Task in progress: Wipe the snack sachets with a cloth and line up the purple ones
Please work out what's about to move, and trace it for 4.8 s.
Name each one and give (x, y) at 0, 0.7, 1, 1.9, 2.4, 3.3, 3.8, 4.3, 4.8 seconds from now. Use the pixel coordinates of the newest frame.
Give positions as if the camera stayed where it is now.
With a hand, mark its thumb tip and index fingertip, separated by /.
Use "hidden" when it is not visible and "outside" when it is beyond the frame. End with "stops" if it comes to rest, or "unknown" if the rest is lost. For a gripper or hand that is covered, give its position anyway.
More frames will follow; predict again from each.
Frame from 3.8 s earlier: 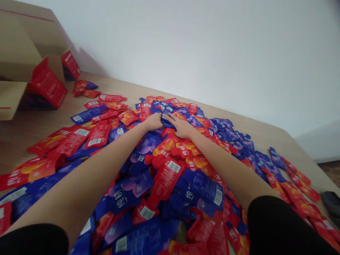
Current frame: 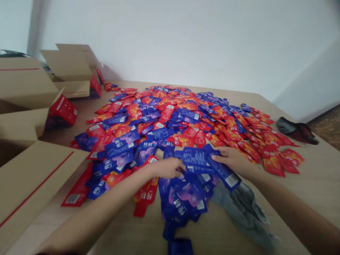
bunch of purple sachets: (205, 161) (196, 177) (194, 189) (193, 183) stops
bunch of purple sachets: (184, 197) (175, 209) stops
left hand: (181, 176)/(186, 177) (158, 175)/(159, 162) (162, 169)/(164, 160) (143, 144)/(138, 132) (130, 158)/(116, 147) (120, 131)/(105, 124) (124, 140)/(125, 131) (154, 166)/(155, 152) (152, 141)/(151, 127)
right hand: (209, 157)/(207, 152) (210, 187)/(205, 177) (209, 182)/(203, 178) (179, 132)/(182, 122) (180, 142)/(179, 131) (185, 134)/(194, 123) (203, 161)/(198, 148) (180, 162)/(172, 153) (164, 140)/(165, 132)

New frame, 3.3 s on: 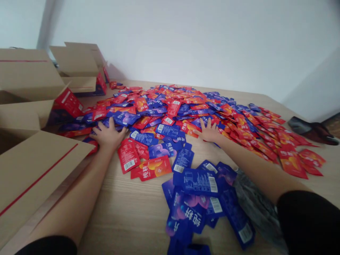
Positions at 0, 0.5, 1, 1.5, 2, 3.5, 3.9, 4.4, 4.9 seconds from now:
heap of red and purple sachets: (175, 113) (178, 114) (178, 115) (177, 112) (175, 108) (190, 115) (189, 114) (183, 108) (182, 105)
left hand: (126, 126)/(111, 118) (131, 133)/(132, 125) (162, 162)/(163, 148) (159, 137)/(158, 123) (159, 133)/(157, 118) (175, 142)/(174, 142) (192, 152)/(190, 138) (181, 128)/(181, 120) (180, 122)/(180, 115)
right hand: (192, 131)/(201, 120) (216, 157)/(209, 144) (189, 159)/(180, 150) (171, 136)/(172, 128) (167, 123)/(172, 116) (229, 166)/(221, 161) (199, 150)/(205, 128) (187, 128)/(187, 117) (187, 122)/(189, 112)

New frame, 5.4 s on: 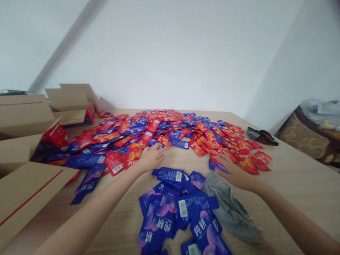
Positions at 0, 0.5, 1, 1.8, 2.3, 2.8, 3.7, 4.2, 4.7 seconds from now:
grey cloth: (229, 205) (229, 205) (229, 205) (206, 167) (202, 254) (217, 196) (179, 218) (224, 223) (200, 227)
purple snack sachet: hidden hidden hidden hidden hidden (184, 221) (207, 235) (196, 239) (188, 239)
bunch of purple sachets: (183, 190) (185, 198) (180, 175) (183, 172) (185, 179) stops
bunch of purple sachets: (159, 216) (168, 249) (169, 202) (172, 195) (170, 193) (162, 183) stops
left hand: (163, 156)/(167, 151) outside/(192, 223) (173, 198)/(175, 184) (185, 186)/(195, 176) (163, 177)/(174, 166) (160, 218)/(178, 199) outside/(178, 245) outside/(185, 247) outside/(188, 252)
right hand: (216, 169)/(213, 158) outside/(199, 209) (196, 190)/(196, 174) (203, 173)/(205, 161) outside (223, 197)/(215, 181) (179, 237)/(171, 226) (220, 235)/(210, 217) (206, 248)/(196, 240)

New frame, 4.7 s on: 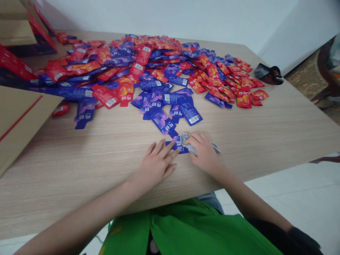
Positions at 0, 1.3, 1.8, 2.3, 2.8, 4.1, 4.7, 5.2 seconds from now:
grey cloth: (189, 142) (211, 147) (210, 150) (173, 137) (202, 132) (210, 139) (222, 151) (219, 138)
purple snack sachet: (180, 146) (189, 142) (187, 140) (176, 144) (187, 142) (188, 138) (186, 138) (179, 114)
left hand: (174, 165)/(179, 152) (182, 152)/(176, 135) (175, 151)/(179, 144) (172, 157)/(173, 146) (171, 157)/(176, 145) (164, 153)/(175, 145) (181, 153)/(177, 133) (168, 121)/(170, 123)
right hand: (192, 150)/(185, 146) (198, 143)/(197, 133) (205, 151)/(202, 148) (173, 141)/(169, 137) (201, 134)/(198, 131) (210, 140)/(206, 138) (196, 137)/(191, 131) (189, 112)/(187, 114)

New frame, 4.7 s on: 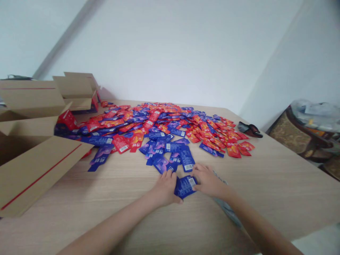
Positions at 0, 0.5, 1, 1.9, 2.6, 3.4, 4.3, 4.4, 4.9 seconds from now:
grey cloth: (226, 206) (220, 188) (220, 188) (220, 188) (220, 188) (182, 193) (208, 208) (211, 203) (210, 195)
purple snack sachet: (186, 186) (179, 162) (165, 108) hidden hidden hidden hidden hidden hidden
purple snack sachet: hidden hidden hidden (178, 130) (179, 209) (170, 208) (186, 202) stops
left hand: (181, 205)/(177, 180) (170, 167)/(171, 170) (163, 112)/(162, 109) (175, 130)/(177, 129) (171, 201)/(171, 198) (174, 235)/(175, 213) (172, 233)/(180, 214) (172, 233)/(180, 215) (174, 223)/(178, 219)
right hand: (195, 186)/(190, 178) (187, 160)/(185, 161) (171, 107)/(168, 107) (182, 128)/(178, 127) (182, 194)/(180, 193) (173, 208)/(167, 193) (202, 206)/(199, 202) (203, 202)/(200, 197) (203, 198)/(199, 185)

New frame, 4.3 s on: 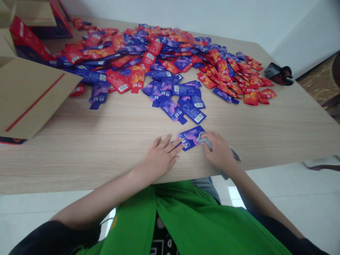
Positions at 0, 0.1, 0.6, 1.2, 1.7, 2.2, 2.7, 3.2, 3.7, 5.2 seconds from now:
grey cloth: (208, 144) (212, 141) (213, 135) (203, 137) (219, 144) (187, 130) (183, 137) (198, 134) (217, 135) hidden
purple snack sachet: (191, 138) (191, 139) (191, 137) (186, 141) (189, 138) (184, 140) (183, 143) (187, 138) (191, 136) (170, 43)
left hand: (177, 157)/(184, 146) (177, 157)/(184, 147) (180, 152)/(183, 150) (182, 146)/(181, 141) (178, 152)/(181, 143) (173, 155)/(181, 143) (175, 155)/(180, 144) (173, 154)/(180, 143) (176, 153)/(180, 143) (164, 45)/(163, 41)
right hand: (206, 142)/(202, 139) (208, 139)/(205, 135) (207, 136)/(205, 126) (199, 139)/(193, 123) (216, 143)/(213, 135) (189, 136)/(186, 131) (190, 138)/(181, 134) (203, 137)/(194, 134) (218, 135)/(211, 133) (181, 49)/(175, 35)

